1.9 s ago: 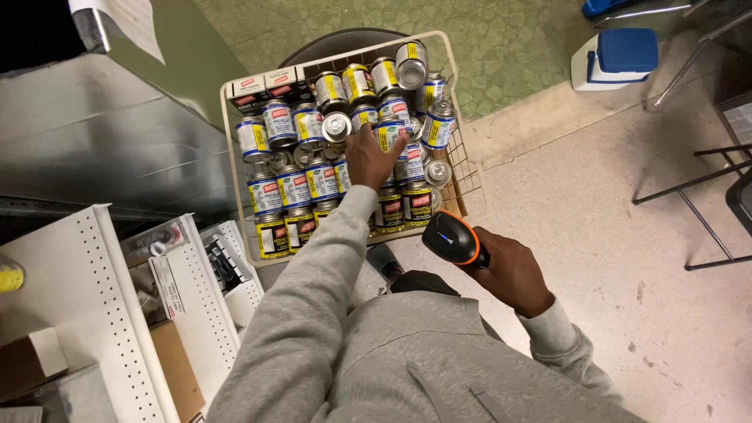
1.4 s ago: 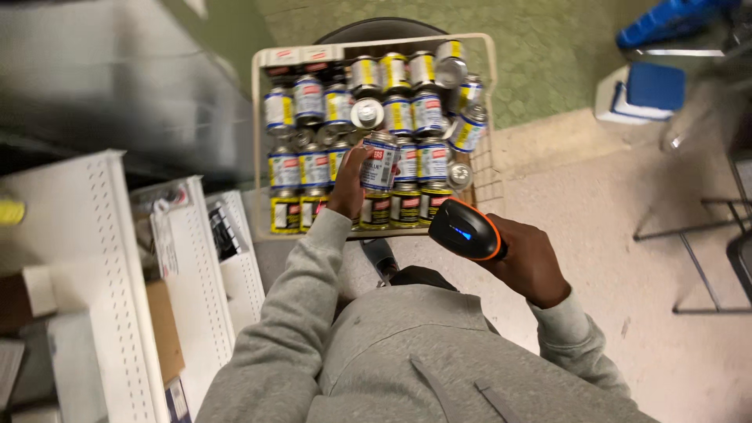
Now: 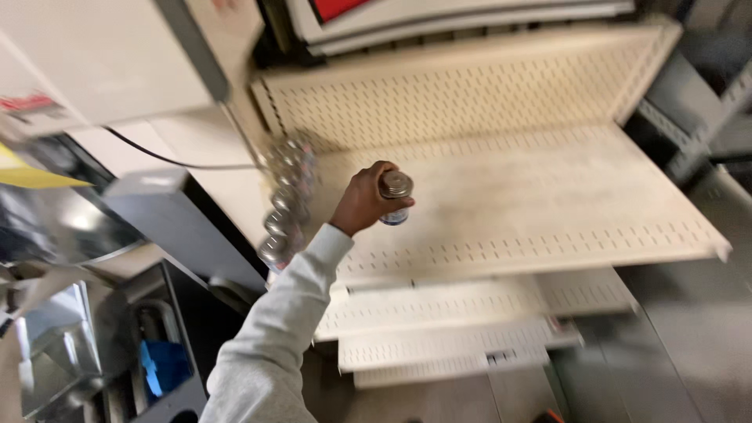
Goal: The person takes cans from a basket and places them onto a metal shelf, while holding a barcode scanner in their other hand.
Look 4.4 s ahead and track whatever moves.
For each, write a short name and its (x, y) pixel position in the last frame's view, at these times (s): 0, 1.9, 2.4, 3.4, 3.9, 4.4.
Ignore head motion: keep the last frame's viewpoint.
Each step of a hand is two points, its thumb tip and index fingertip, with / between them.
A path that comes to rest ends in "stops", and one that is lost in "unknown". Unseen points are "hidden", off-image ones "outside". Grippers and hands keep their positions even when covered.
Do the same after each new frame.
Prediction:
small metal can with blue and white label: (396, 196) (337, 140) stops
left hand: (412, 204)/(397, 168) (658, 403)/(676, 383) outside outside outside outside

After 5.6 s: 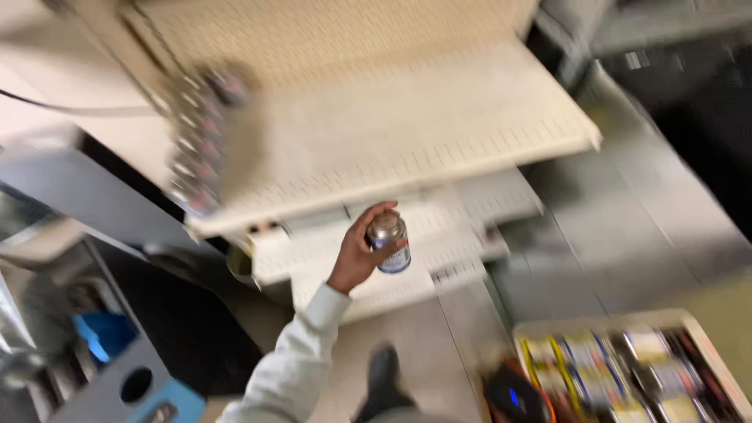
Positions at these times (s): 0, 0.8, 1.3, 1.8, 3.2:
black and orange barcode scanner: (517, 397) hidden hidden (482, 369) outside
small metal can with blue and white label: (389, 242) (254, 109) (254, 101) (244, 98) (244, 98)
left hand: (404, 243)/(396, 209) (272, 115)/(252, 82) (262, 118)/(237, 80) (443, 196)/(447, 167) (607, 404)/(610, 364)

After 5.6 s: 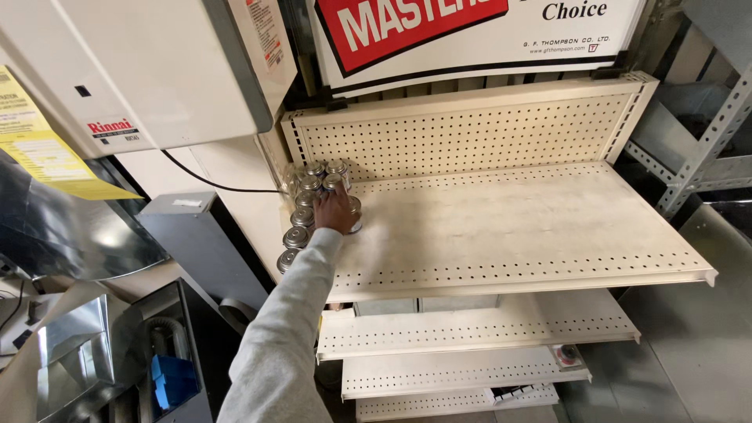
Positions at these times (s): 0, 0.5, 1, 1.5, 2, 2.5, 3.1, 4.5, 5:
small metal can with blue and white label: (350, 214) (345, 206) (334, 200) stops
small metal can with blue and white label: outside outside outside outside outside outside outside (339, 223) (334, 219)
left hand: (359, 214)/(340, 182) (347, 203)/(342, 176) (533, 315)/(542, 307) outside outside outside outside (351, 228)/(335, 201) (341, 226)/(335, 197)

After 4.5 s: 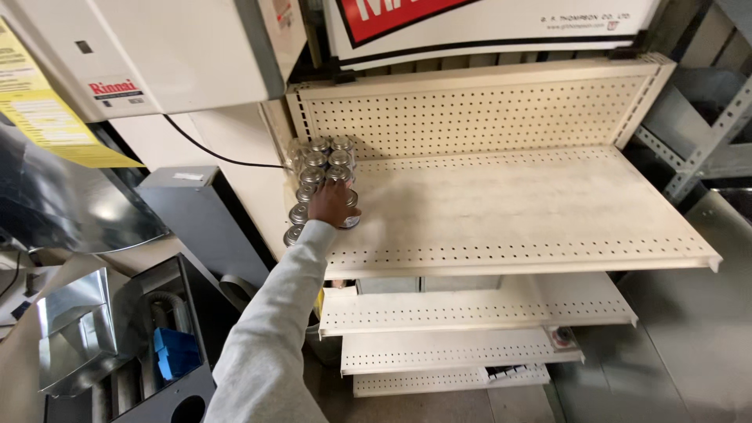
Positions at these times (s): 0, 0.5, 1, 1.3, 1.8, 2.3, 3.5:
left hand: (359, 213)/(343, 185) (348, 211)/(342, 181) (512, 330)/(531, 312) outside outside outside outside

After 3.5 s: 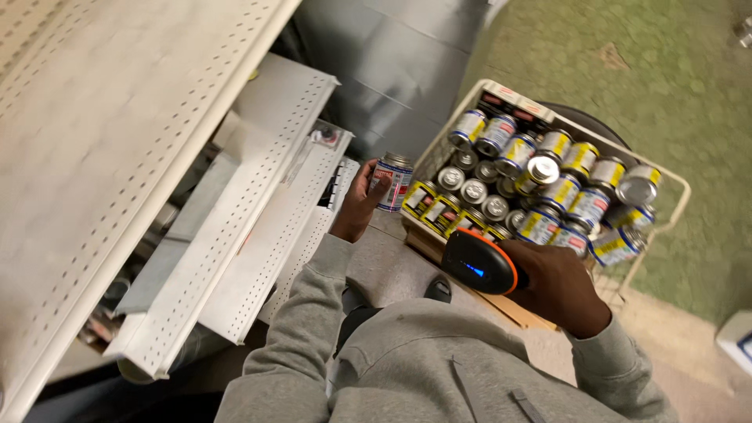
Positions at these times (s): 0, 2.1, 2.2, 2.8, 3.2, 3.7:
black and orange barcode scanner: (482, 262) (400, 265) (418, 272) (521, 318) (551, 337) (575, 326)
small metal can with blue and white label: (391, 182) outside stops
small metal can with blue and white label: (538, 227) (538, 227) (538, 227) (538, 227) (533, 225) (507, 206)
left hand: (388, 176)/(390, 162) (43, 248)/outside (128, 212)/(94, 210) (497, 219)/(494, 206) (544, 240)/(511, 219) (506, 196)/(509, 201)
right hand: (494, 287)/(493, 257) (427, 297)/(416, 278) (434, 295)/(426, 274) (516, 346)/(527, 310) (548, 363)/(560, 347) (569, 347)/(585, 336)

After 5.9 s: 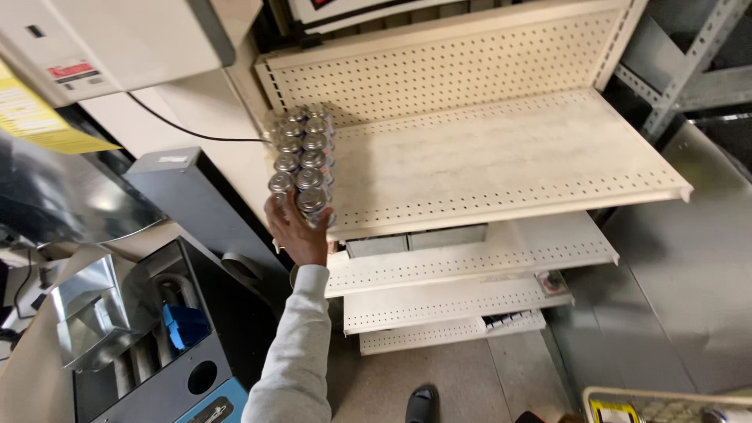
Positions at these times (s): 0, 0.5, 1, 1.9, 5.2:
black and orange barcode scanner: hidden hidden outside outside (511, 399)
small metal can with blue and white label: outside outside outside outside (349, 110)
left hand: (335, 211)/(292, 189) (330, 213)/(304, 198) (561, 373)/(565, 361) outside (418, 123)/(416, 98)

